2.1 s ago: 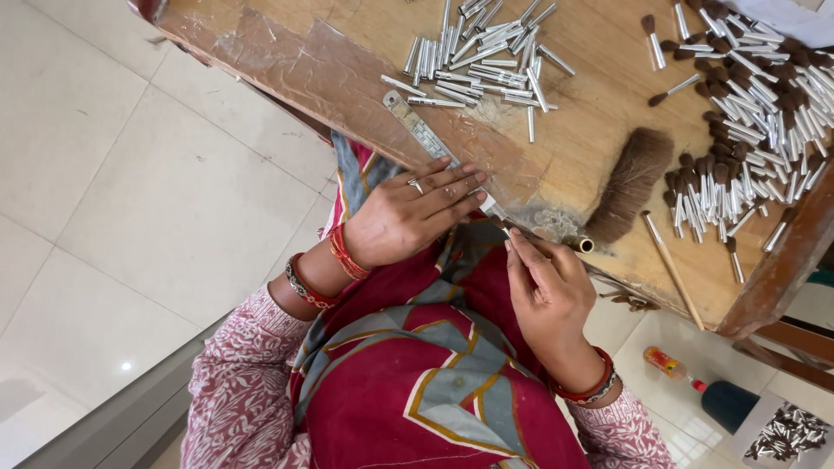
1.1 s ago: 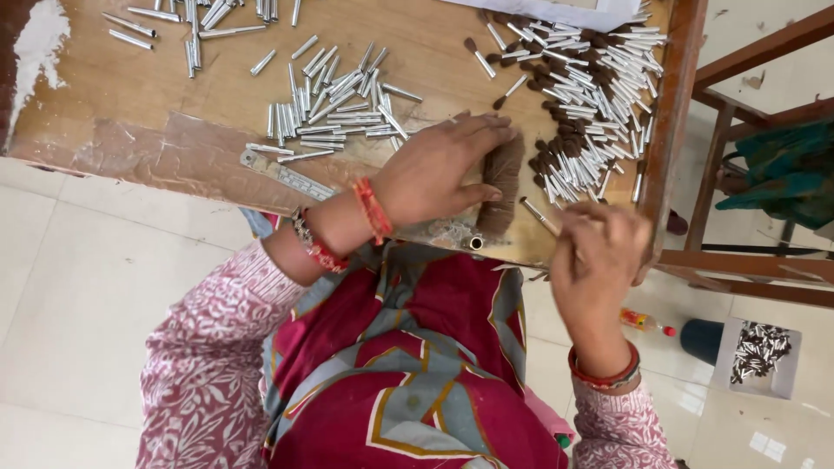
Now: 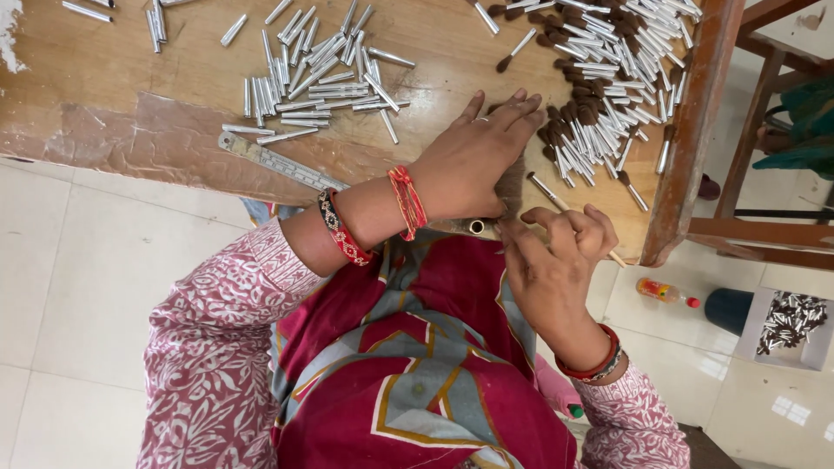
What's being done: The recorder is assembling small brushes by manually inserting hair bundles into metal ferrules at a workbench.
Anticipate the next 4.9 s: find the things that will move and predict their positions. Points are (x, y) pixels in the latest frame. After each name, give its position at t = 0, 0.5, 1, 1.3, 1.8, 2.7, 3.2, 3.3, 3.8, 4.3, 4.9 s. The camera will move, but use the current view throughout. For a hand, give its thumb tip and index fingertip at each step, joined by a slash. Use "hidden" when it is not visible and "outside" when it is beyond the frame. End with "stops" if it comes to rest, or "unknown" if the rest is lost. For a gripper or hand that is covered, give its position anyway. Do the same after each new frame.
small brass shaping cup: (476, 227) (476, 227) (476, 227) (476, 227) (476, 227) (476, 227) (484, 242) (482, 242) (476, 250) (479, 255) (539, 177)
small tuft of brown hair: hidden (505, 222) (493, 228) (492, 233) (484, 276) (510, 263) (493, 246) (489, 245) (490, 253) (496, 256) (549, 181)
left hand: (495, 198)/(539, 113) (500, 212)/(538, 119) (491, 199)/(541, 116) (485, 200)/(487, 120) (473, 287)/(476, 267) (449, 253)/(447, 250) (471, 251)/(478, 230) (469, 249)/(479, 229) (465, 259)/(471, 221) (471, 274)/(482, 212) (419, 152)/(409, 150)
right hand: (509, 235)/(509, 227) (506, 236)/(508, 231) (500, 243)/(499, 225) (498, 249)/(493, 234) (492, 283)/(493, 275) (509, 267)/(514, 258) (497, 248)/(498, 239) (494, 249)/(495, 236) (482, 273)/(492, 237) (487, 266)/(491, 239) (516, 189)/(527, 177)

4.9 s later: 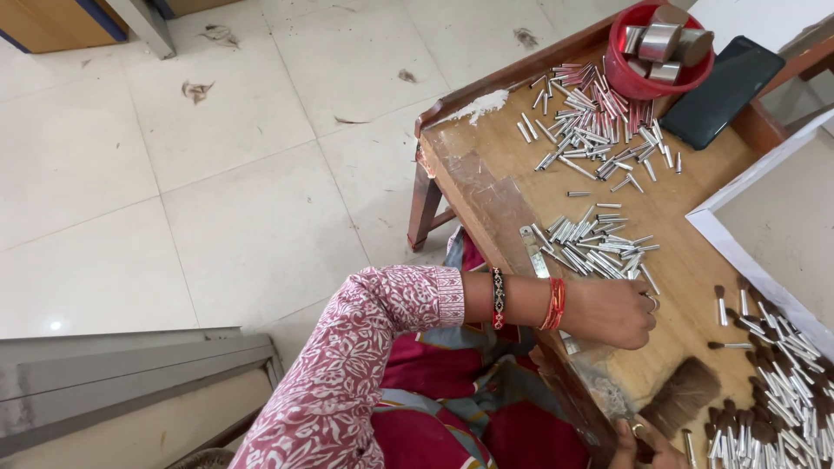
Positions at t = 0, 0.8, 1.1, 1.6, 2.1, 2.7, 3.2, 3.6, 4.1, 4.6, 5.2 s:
small brass shaping cup: (639, 430) (651, 445) (641, 425) (640, 431) (640, 428) (637, 425) stops
small tuft of brown hair: (646, 440) (657, 456) (645, 439) (645, 446) (644, 443) (644, 438) (630, 418) (632, 442) (618, 463) (608, 454) (601, 456)
left hand: (618, 332)/(613, 326) (608, 334)/(616, 323) (623, 442)/(632, 411) (634, 450)/(630, 412) (631, 449)/(626, 411) (617, 431)/(624, 416) (613, 430)/(620, 417) (612, 439)/(608, 430) (609, 449)/(612, 461) (599, 433)/(596, 437) (598, 452)/(593, 453)
right hand: (615, 419)/(628, 420) (626, 433)/(637, 432) (624, 430)/(639, 426) (625, 442)/(641, 427) (620, 437)/(635, 422) (627, 434)/(638, 423) (633, 431)/(641, 424) (648, 460)/(654, 453) outside/(632, 467) outside/(619, 465) outside/(616, 455)

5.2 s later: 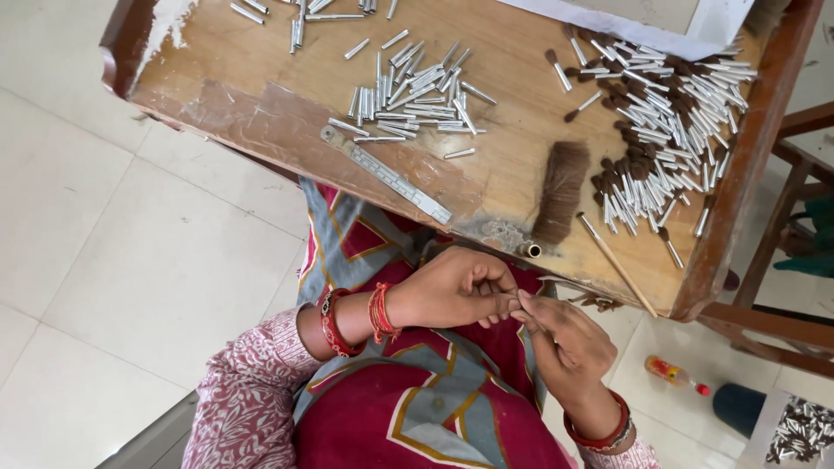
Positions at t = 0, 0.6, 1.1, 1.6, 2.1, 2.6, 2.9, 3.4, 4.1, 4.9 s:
small tuft of brown hair: (517, 302) (535, 291) (530, 299) (529, 306) (530, 294) (529, 300) (539, 300) (539, 302) (533, 273) (539, 295)
silver metal ferrule: (459, 154) (470, 161) (518, 292) (520, 300) (519, 288) (519, 294) (520, 288) (528, 292) (518, 268) (525, 276)
left hand: (512, 301)/(511, 303) (466, 167)/(461, 159) (507, 276)/(510, 273) (509, 283)/(511, 281) (507, 275)/(504, 273) (507, 279)/(508, 276) (504, 277)/(504, 271) (510, 279)/(512, 274) (496, 263)/(492, 255) (512, 284)/(521, 264)
right hand: (525, 312)/(525, 295) (543, 298)/(542, 285) (543, 303)/(545, 294) (533, 307)/(540, 296) (533, 302)/(534, 282) (529, 305)/(531, 284) (524, 314)/(558, 266) (539, 309)/(545, 289) (504, 305)/(538, 267) (526, 293)/(538, 286)

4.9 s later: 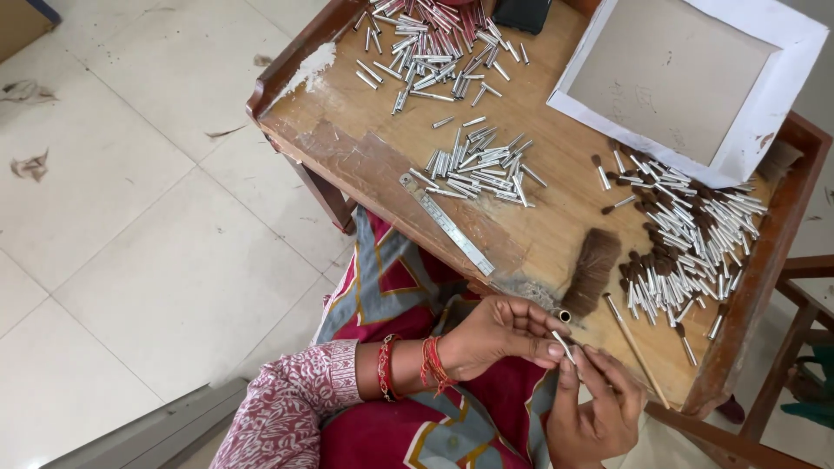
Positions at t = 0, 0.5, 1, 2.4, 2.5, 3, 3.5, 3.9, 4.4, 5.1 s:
small tuft of brown hair: (573, 362) hidden hidden hidden hidden hidden (559, 348) (531, 326) (498, 302) (495, 298)
silver metal ferrule: (562, 344) (536, 297) (547, 306) (558, 355) (556, 357) (560, 362) (547, 348) (530, 339) (506, 310) (501, 307)
thin wooden stick with metal tip: (636, 350) (639, 366) (584, 381) (640, 354) stops
left hand: (551, 347)/(559, 333) (531, 298)/(535, 295) (540, 306)/(542, 301) (550, 364)/(555, 353) (549, 367)/(550, 358) (553, 373)/(559, 362) (539, 368)/(538, 342) (493, 353)/(499, 343) (464, 301)/(483, 274) (462, 299)/(483, 277)
right hand: (561, 358)/(575, 352) (640, 369)/(652, 359) (575, 377)/(580, 358) (564, 361)/(569, 351) (563, 360)/(568, 354) (572, 361)/(575, 360) (547, 359)/(554, 355) (533, 350)/(538, 342) (509, 322)/(514, 308) (506, 322)/(507, 305)

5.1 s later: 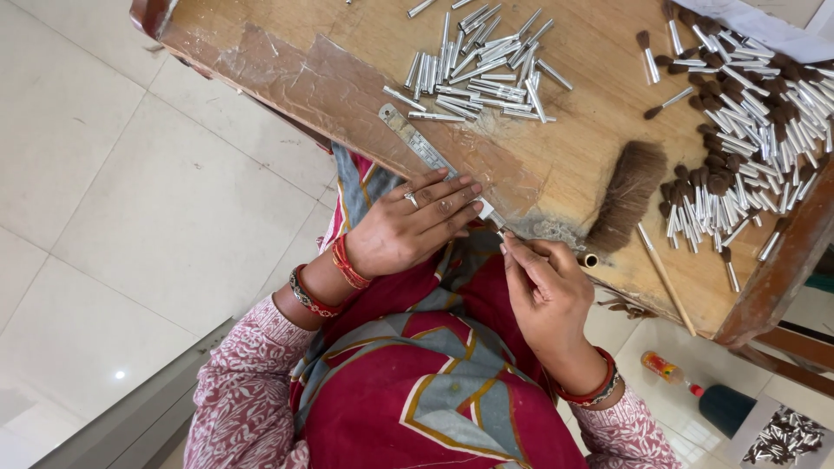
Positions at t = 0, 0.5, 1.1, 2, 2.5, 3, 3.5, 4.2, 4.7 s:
small brass shaping cup: (588, 259) (588, 259) (588, 259) (592, 252) (651, 261) stops
small tuft of brown hair: (494, 225) (518, 246) hidden hidden hidden hidden hidden hidden hidden
silver metal ferrule: (502, 236) (519, 257) (544, 284) hidden hidden hidden hidden hidden hidden
left hand: (454, 231)/(478, 204) (508, 267)/(514, 253) (539, 303)/(542, 292) (607, 215)/(653, 168) (600, 228)/(657, 163) (592, 234)/(651, 161) (588, 243)/(660, 165) (587, 234)/(668, 161) (605, 232)/(636, 167)
right hand: (509, 252)/(509, 234) (519, 282)/(536, 275) (555, 287)/(554, 285) (568, 269)/(595, 245) (630, 287)/(630, 261) (622, 290)/(600, 265) (595, 276)/(596, 268) (595, 278)/(594, 263) (589, 280)/(589, 263)

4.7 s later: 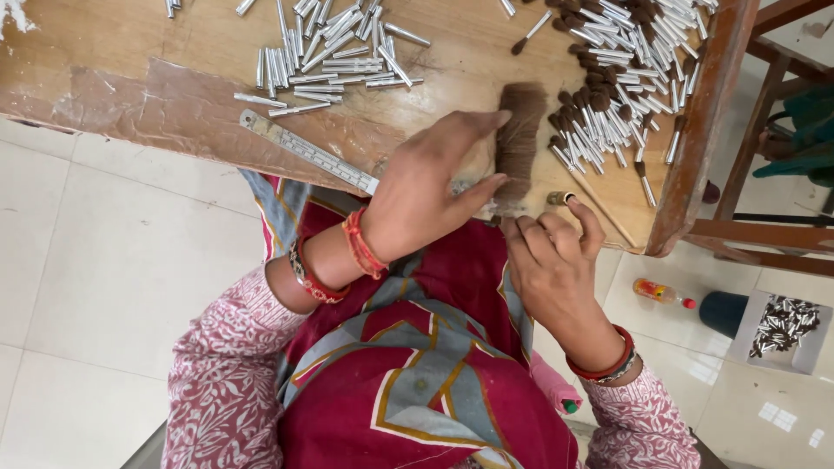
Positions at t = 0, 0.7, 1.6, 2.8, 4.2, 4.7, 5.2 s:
small brass shaping cup: (562, 198) (562, 198) (562, 198) (500, 245) hidden hidden (504, 193)
small tuft of brown hair: (503, 220) (487, 255) (579, 246) (517, 252) hidden hidden (523, 190)
left hand: (499, 188)/(502, 114) (476, 261)/(479, 251) (527, 239)/(525, 217) (483, 252)/(495, 235) (420, 170)/(408, 127) (454, 205)/(451, 180) (483, 238)/(468, 208)
right hand: (515, 236)/(508, 220) (495, 271)/(497, 262) (581, 256)/(589, 249) (510, 258)/(520, 228) unknown

